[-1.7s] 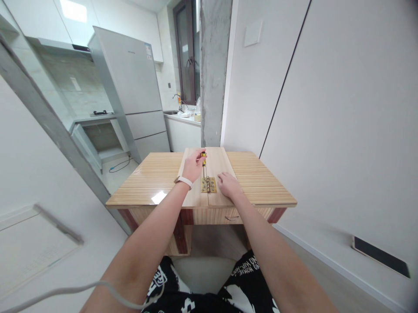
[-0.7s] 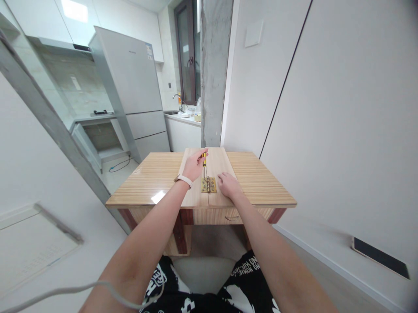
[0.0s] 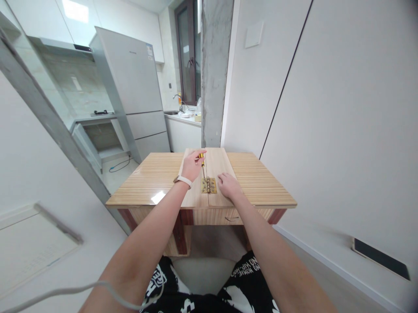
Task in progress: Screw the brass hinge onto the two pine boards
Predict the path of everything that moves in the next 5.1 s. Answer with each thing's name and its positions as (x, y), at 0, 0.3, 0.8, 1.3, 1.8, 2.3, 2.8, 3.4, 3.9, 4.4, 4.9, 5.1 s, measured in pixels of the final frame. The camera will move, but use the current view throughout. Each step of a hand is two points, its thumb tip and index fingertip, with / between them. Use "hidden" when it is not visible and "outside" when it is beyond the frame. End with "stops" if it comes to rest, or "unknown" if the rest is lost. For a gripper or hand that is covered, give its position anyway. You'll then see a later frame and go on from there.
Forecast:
yellow and black screwdriver: (202, 163) (204, 164) (205, 163) (204, 163) (203, 163) (203, 163) (204, 164) (204, 163) (202, 164) (200, 164) (201, 167) (203, 175)
left hand: (203, 158)/(207, 151) (204, 160)/(209, 150) (206, 161)/(210, 150) (206, 162)/(209, 150) (204, 162)/(207, 149) (205, 163)/(208, 150) (206, 163)/(209, 151) (206, 164)/(209, 151) (206, 164)/(207, 157) (206, 163)/(202, 158) (204, 169)/(202, 169) (204, 178)/(204, 177)

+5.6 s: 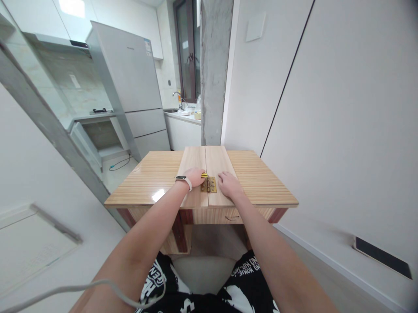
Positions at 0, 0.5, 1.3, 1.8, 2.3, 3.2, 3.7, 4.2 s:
yellow and black screwdriver: (202, 176) (202, 172) (193, 159) (211, 161) stops
left hand: (204, 178)/(203, 178) (204, 174)/(200, 175) (200, 154)/(199, 154) (216, 159)/(215, 157) (216, 160)/(216, 158) (219, 163)/(220, 161) (210, 175)/(205, 162) (206, 191)/(201, 176)
right hand: (220, 179)/(218, 176) (220, 179)/(218, 176) (221, 179)/(218, 177) (220, 179)/(218, 178) (221, 179)/(218, 177) (222, 162)/(222, 158) (211, 158)/(211, 156) (213, 158)/(213, 157)

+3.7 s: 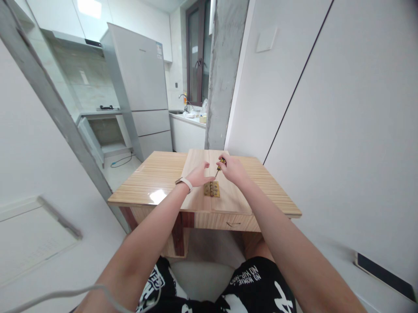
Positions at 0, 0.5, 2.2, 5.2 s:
left hand: (216, 180)/(211, 167) (210, 196)/(206, 181) stops

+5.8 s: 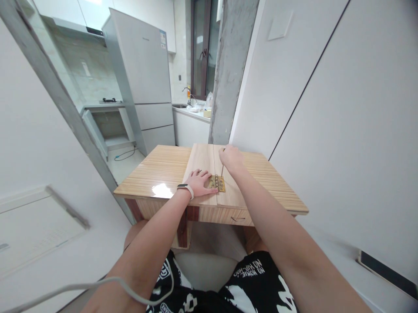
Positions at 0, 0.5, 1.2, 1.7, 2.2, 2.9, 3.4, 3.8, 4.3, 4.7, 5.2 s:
right hand: (224, 148)/(226, 152) (223, 158)/(228, 160) (222, 163)/(230, 163) (227, 167)/(226, 164) (221, 160)/(229, 162) (222, 162)/(228, 160) (222, 163)/(223, 159) (220, 162)/(225, 157) (218, 159)/(225, 156) (225, 162)/(225, 160) (220, 159)/(228, 156)

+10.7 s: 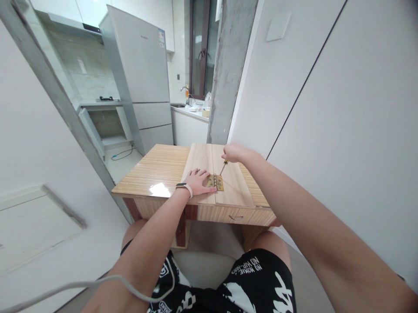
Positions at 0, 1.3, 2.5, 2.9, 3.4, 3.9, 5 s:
right hand: (223, 158)/(227, 157) (219, 157)/(227, 156) (218, 160)/(225, 156) (225, 160)/(224, 158) (220, 156)/(226, 155) (220, 161)/(223, 155) (233, 158)/(234, 153)

